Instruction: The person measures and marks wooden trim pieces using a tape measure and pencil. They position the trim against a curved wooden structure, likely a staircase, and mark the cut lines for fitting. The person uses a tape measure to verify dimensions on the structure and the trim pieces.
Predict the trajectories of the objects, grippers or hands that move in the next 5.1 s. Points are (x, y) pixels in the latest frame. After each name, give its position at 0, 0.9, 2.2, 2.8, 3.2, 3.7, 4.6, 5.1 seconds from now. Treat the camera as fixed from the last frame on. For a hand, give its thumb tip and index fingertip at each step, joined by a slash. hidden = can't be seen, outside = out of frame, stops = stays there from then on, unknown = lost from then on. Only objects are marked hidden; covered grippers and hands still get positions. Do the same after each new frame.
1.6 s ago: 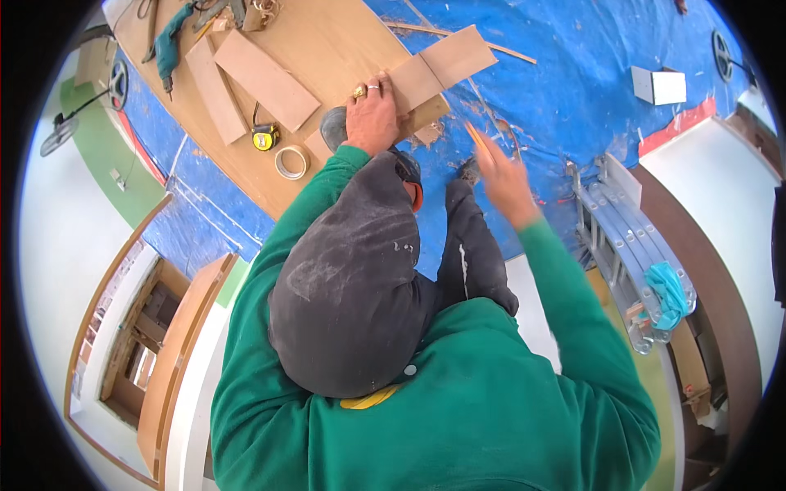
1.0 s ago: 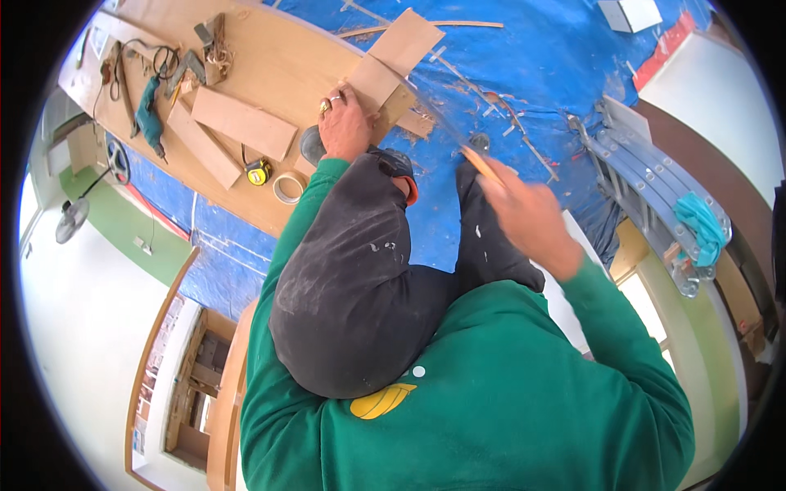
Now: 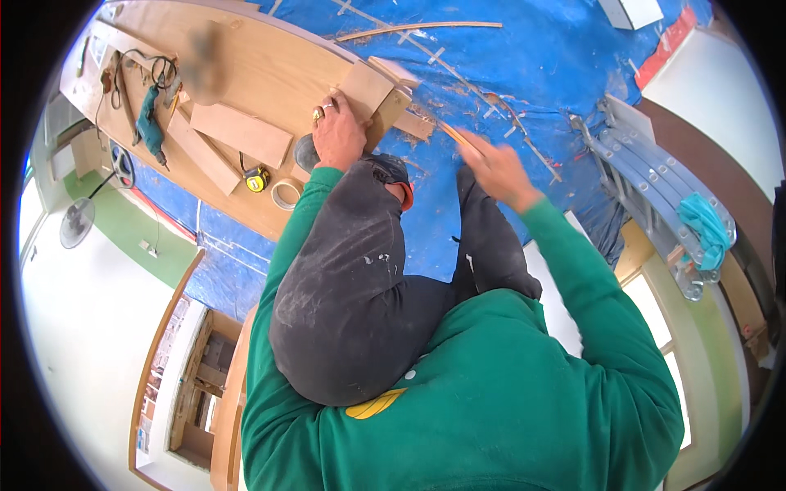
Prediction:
hand saw with orange and black handle: (440, 125) (519, 163) (478, 166) (283, 60) (254, 53) (263, 88) stops
wooden hand plane: (204, 61) (204, 61) (204, 61) (212, 47) (201, 105) (221, 114) (467, 70) (511, 98)
rectangular plywood board: (345, 113) (348, 114) (338, 132) stops
left hand: (366, 120)/(333, 89) (377, 108)/(345, 80) (403, 248)/(388, 244) (236, 47)/(206, 57) (198, 95)/(213, 84) (239, 116)/(255, 100) (472, 80)/(472, 89) (426, 80)/(388, 66)
right hand: (465, 152)/(459, 133) (547, 205)/(550, 192) (502, 196)/(496, 162) (320, 107)/(317, 76) (297, 102)/(284, 76) (261, 146)/(253, 93) (469, 107)/(498, 76) (519, 95)/(500, 106)

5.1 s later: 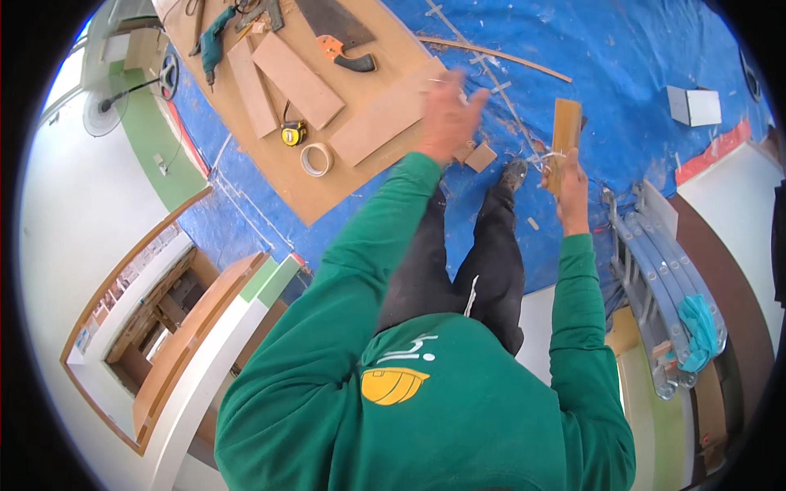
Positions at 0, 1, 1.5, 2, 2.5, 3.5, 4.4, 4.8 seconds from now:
wooden hand plane: (564, 145) (443, 52) (423, 32) (436, 41) (462, 72) (469, 77) (434, 34) (527, 140)
rectangular plywood board: (391, 113) (414, 119) stops
left hand: (492, 100)/(461, 74) (452, 105)/(427, 76) (454, 104)/(429, 74) (459, 117)/(433, 84) (454, 109)/(427, 79) (452, 112)/(426, 81) (454, 105)/(428, 72) (452, 110)/(428, 78)
right hand: (570, 146)/(549, 150) (475, 70)/(478, 83) (461, 53)/(468, 59) (474, 83)/(482, 83) (486, 91)/(490, 100) (487, 95)/(491, 96) (457, 60)/(464, 60) (535, 154)/(531, 170)

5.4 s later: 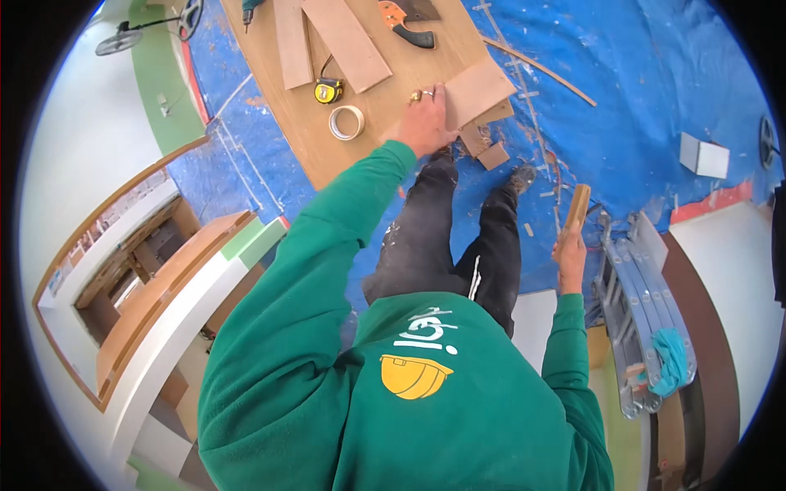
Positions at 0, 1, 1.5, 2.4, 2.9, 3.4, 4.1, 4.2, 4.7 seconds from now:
wooden hand plane: (576, 215) (527, 140) (519, 135) (453, 76) (447, 78) (440, 79) stops
rectangular plywood board: (450, 104) (471, 159) (473, 179) (321, 191) (353, 177) (607, 288) (668, 325) (667, 331) (628, 316)
left hand: (459, 131)/(440, 85) (434, 211)/(464, 156) (426, 211)/(460, 169) (290, 191)/(347, 167) (312, 160)/(395, 152) (632, 315)/(648, 294) (698, 300)/(699, 294) (696, 338)/(700, 308) (641, 375)/(653, 325)
right hand: (574, 223)/(561, 232) (543, 141)/(505, 134) (535, 140)/(501, 144) (461, 97)/(477, 73) (399, 78)/(374, 59) (721, 223)/(728, 211) (683, 349)/(695, 350) (688, 318)/(706, 314) (720, 287)/(716, 256)

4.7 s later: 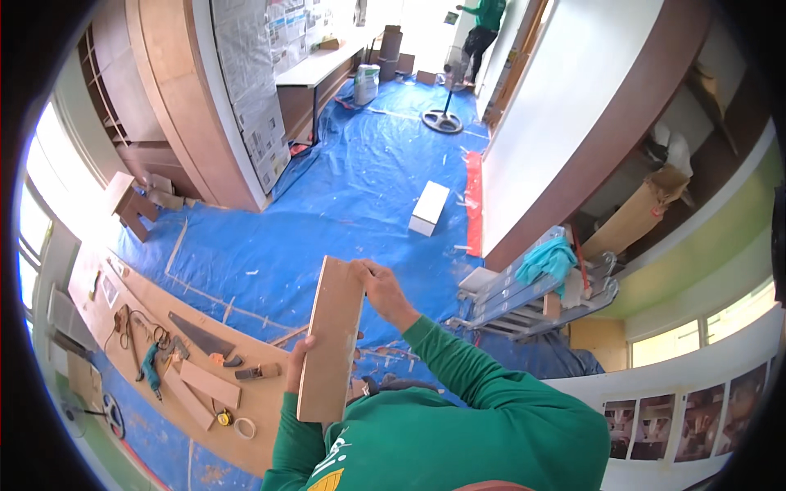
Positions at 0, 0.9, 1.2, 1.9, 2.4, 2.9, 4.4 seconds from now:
rectangular plywood board: (330, 339) (321, 364) (286, 379) (194, 401) (217, 383) (194, 380) (234, 402)
rectangular plywood board: (210, 384) (210, 384) (210, 384) (210, 384) (210, 384) (202, 374) (236, 395)
left hand: (308, 336)/(347, 322) (337, 350)/(294, 365) (287, 368)/(266, 379) (198, 394)/(188, 412) (221, 374)/(209, 397) (212, 376)/(194, 387) (257, 392)/(218, 394)
right hand: (354, 264)/(345, 267) (359, 384)/(349, 371) (325, 394)/(317, 381) (450, 415)/(460, 411) (372, 399)/(380, 394) (322, 405)/(326, 388) (232, 400)/(231, 390)

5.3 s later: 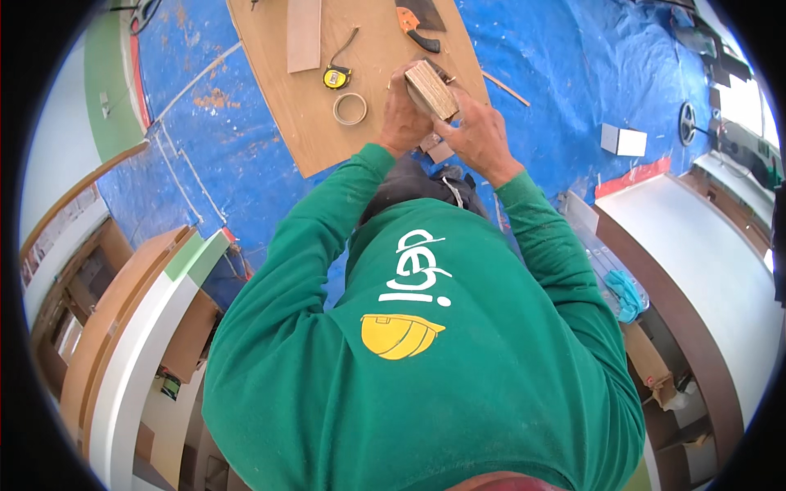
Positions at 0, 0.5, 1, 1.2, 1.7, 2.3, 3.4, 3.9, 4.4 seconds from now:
rectangular plywood board: (427, 92) (421, 93) (436, 107) (441, 105) (444, 103) (444, 100) (469, 169) (434, 106) (455, 116)
rectangular plywood board: (437, 87) (430, 89) (445, 104) (451, 99) (454, 95) (457, 87) (477, 159) (439, 95) (461, 107)
left hand: (443, 106)/(415, 69) (433, 111)/(405, 65) (439, 119)/(413, 80) (441, 116)/(415, 77) (446, 119)/(420, 79) (418, 105)/(445, 107) (428, 122)/(429, 125) (415, 92)/(449, 89) (421, 93)/(450, 95)
right hand: (436, 121)/(446, 90) (435, 120)/(446, 91) (443, 129)/(452, 97) (449, 128)/(456, 98) (441, 112)/(459, 90) (443, 113)/(460, 96) (505, 207)/(513, 182) (442, 120)/(453, 100) (435, 77)/(460, 25)

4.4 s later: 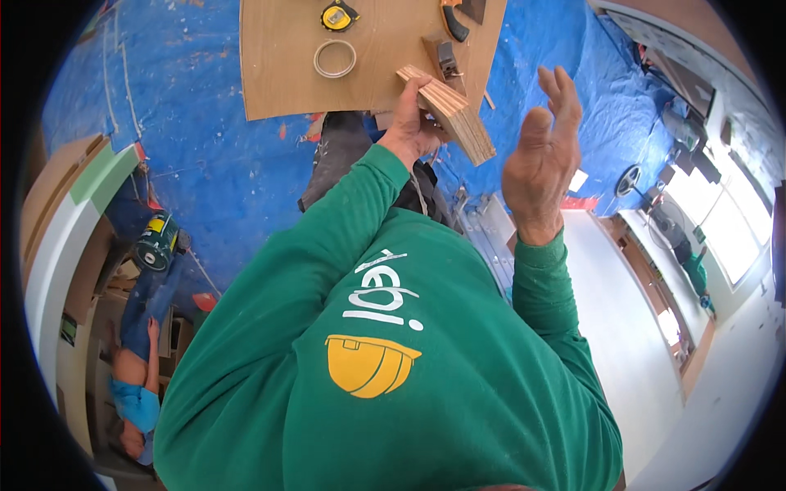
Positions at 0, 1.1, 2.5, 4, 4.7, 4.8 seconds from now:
rectangular plywood board: (446, 117) (441, 102) (459, 110) (443, 113) (440, 163) (443, 152)
rectangular plywood board: (456, 109) (452, 95) (473, 109) (457, 108) (450, 160) (455, 148)
narrow plywood board: outside outside (432, 93) (265, 4) (275, 5) (275, 5)
left hand: (426, 78)/(449, 91) outside (435, 133)/(437, 74) (328, 13)/outside (423, 100)/(428, 122) (426, 92)/(428, 114)
right hand: (492, 106)/(549, 69) (458, 132)/(479, 114) (440, 131)/(479, 111) (447, 141)/(472, 125) (448, 204)/(479, 176) (450, 192)/(481, 168)

